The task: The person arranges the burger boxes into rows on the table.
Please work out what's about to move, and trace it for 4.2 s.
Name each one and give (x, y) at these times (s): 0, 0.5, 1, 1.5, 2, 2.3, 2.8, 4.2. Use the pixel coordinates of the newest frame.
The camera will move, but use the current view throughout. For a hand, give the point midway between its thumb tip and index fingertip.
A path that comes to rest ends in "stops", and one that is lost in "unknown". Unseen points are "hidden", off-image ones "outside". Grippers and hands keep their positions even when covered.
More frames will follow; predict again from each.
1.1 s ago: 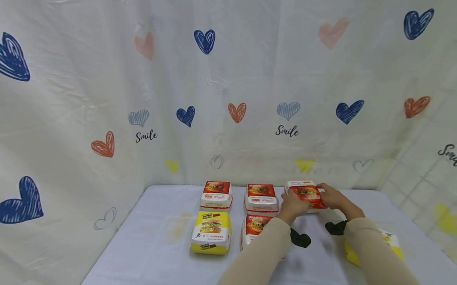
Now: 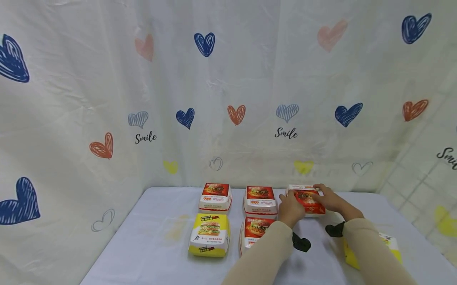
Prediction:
right hand: (320, 190) (320, 190) (321, 191) (323, 193) (325, 194) (325, 195) stops

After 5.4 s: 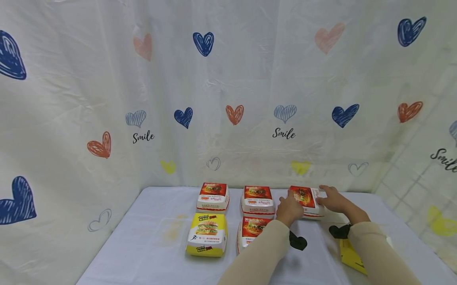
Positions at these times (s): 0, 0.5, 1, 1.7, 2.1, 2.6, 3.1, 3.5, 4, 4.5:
right hand: (325, 194) (324, 196) (324, 196) (325, 196) (323, 196) (322, 198) (320, 198) stops

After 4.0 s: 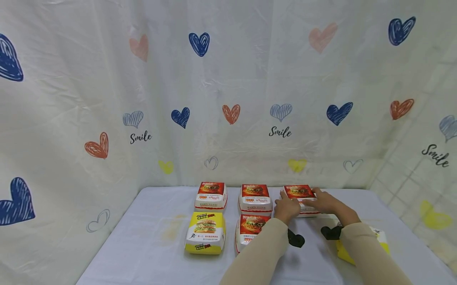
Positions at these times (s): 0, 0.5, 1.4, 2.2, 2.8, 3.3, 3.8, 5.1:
left hand: (296, 197) (295, 197) (295, 199) (295, 199) (298, 197) (319, 188) (347, 223) (344, 238)
right hand: (316, 197) (315, 198) (315, 199) (315, 199) (319, 197) (342, 190) (375, 211) (368, 231)

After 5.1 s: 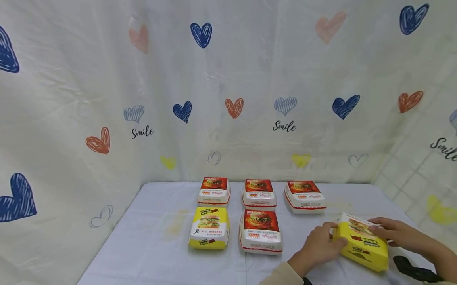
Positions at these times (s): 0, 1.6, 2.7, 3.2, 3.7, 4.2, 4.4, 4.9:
yellow and white burger box: (361, 241) (343, 240) (342, 240) (340, 241) (339, 242) (338, 242) (337, 241) (337, 238)
left hand: (350, 233) (339, 228) (332, 222) (336, 225) (340, 231) (338, 231) stops

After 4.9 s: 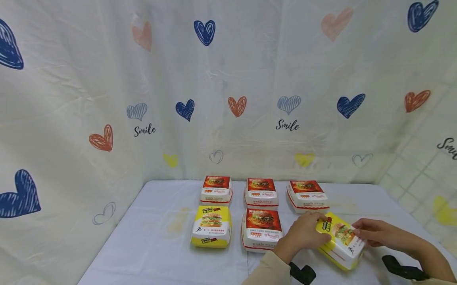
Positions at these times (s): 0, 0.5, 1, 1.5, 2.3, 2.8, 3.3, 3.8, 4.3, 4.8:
yellow and white burger box: (340, 239) (338, 237) (338, 236) (337, 235) (331, 234) (326, 233) stops
left hand: (338, 230) (332, 226) (329, 224) (326, 222) (328, 226) (324, 226) stops
right hand: (361, 231) (357, 228) (354, 225) (351, 223) (346, 223) (342, 222) stops

